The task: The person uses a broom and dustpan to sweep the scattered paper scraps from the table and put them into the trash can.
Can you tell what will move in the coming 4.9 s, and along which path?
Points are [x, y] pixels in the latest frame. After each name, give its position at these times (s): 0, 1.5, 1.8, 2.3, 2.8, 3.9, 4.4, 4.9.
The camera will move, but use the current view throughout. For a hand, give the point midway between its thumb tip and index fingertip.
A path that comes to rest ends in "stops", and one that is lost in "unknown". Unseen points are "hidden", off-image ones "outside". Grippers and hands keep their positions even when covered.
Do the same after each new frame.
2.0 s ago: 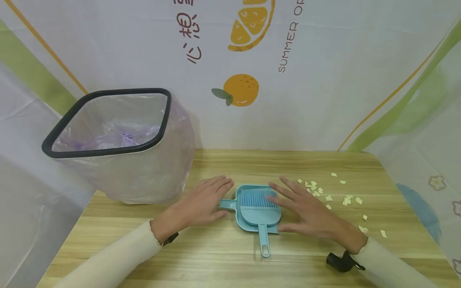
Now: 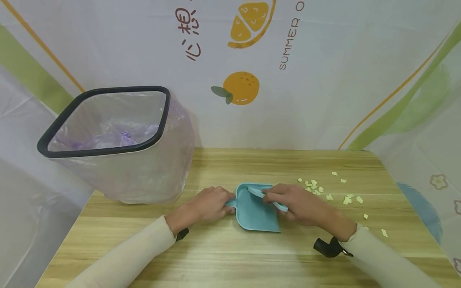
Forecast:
small light blue hand broom: [264, 196] [312, 170] [307, 174] [300, 184] [296, 189] [311, 198] [299, 197] [305, 196]
bunch of yellow paper scraps: [312, 187] [312, 187] [311, 191] [308, 198] [303, 206] [300, 207] [289, 206] [288, 205]
right hand: [267, 205] [312, 170] [307, 175] [298, 185] [296, 189] [306, 186] [294, 184] [301, 184]

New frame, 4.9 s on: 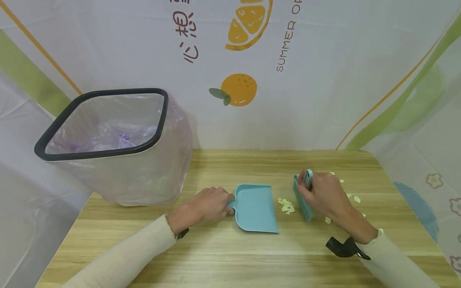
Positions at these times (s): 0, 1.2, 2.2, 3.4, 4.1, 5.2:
small light blue hand broom: [303, 197] [303, 200] [294, 198] [270, 197] [281, 200] [265, 201]
bunch of yellow paper scraps: [286, 206] [286, 206] [283, 205] [262, 203] [262, 204] [254, 204]
right hand: [299, 184] [300, 187] [290, 185] [266, 186] [277, 188] [261, 186]

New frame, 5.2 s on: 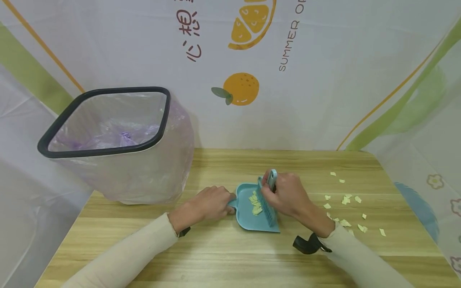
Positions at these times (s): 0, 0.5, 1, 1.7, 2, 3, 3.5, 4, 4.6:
light blue dustpan: [256, 207] [257, 208] [257, 207] [256, 206] [256, 202] [257, 193] [255, 184] [251, 173] [242, 152]
small light blue hand broom: [267, 200] [287, 199] [292, 201] stops
bunch of yellow paper scraps: [256, 203] [255, 204] [255, 204] [255, 202] [254, 198] [256, 189] [254, 181] [250, 170] [242, 150]
left hand: [229, 209] [229, 209] [230, 209] [229, 208] [229, 203] [227, 196] [223, 190] [217, 182] [201, 164]
right hand: [263, 186] [284, 185] [291, 186] stops

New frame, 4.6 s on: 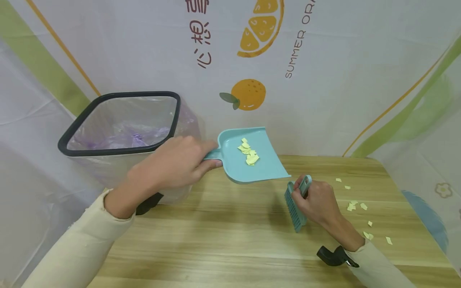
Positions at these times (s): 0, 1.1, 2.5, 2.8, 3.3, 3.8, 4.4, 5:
light blue dustpan: [249, 154] [205, 124] [127, 114] [125, 117] [130, 116] [122, 108] [132, 102] [174, 113]
bunch of yellow paper scraps: [249, 152] [206, 122] [129, 113] [127, 114] [149, 141] hidden hidden hidden
left hand: [209, 165] [162, 137] [87, 122] [85, 128] [85, 119] [78, 115] [93, 118] [138, 127]

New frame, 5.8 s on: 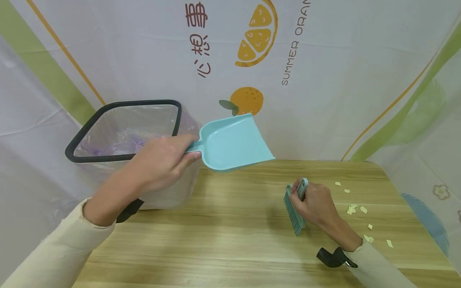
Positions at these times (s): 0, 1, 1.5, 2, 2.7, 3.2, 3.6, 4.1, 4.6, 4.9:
light blue dustpan: [233, 143] [262, 196] [260, 209] [259, 211] stops
small light blue hand broom: [295, 208] [296, 209] [296, 209] [295, 208] [295, 208] [294, 207] [307, 203] [336, 205] [363, 214] [365, 217]
left hand: [195, 151] [232, 197] [231, 208] stops
right hand: [290, 193] [291, 194] [291, 194] [291, 194] [291, 194] [290, 194] [305, 189] [336, 190] [365, 197] [366, 199]

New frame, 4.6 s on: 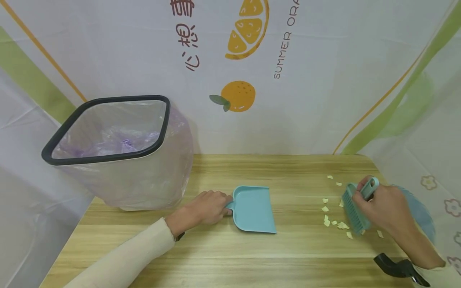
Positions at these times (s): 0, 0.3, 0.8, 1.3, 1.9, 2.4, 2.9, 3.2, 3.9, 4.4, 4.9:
small light blue hand broom: [356, 208] [357, 211] [344, 208] [324, 202] [310, 197] [324, 190] [310, 182] [304, 189] [324, 206] [309, 202] [298, 198]
bunch of yellow paper scraps: [335, 218] [335, 218] [331, 217] [316, 212] [300, 210] [300, 208] [300, 208] [300, 209] [300, 212] [298, 211] [289, 209]
right hand: [357, 191] [359, 193] [343, 192] [320, 187] [306, 184] [323, 177] [307, 182] [303, 191] [317, 193] [306, 189] [295, 184]

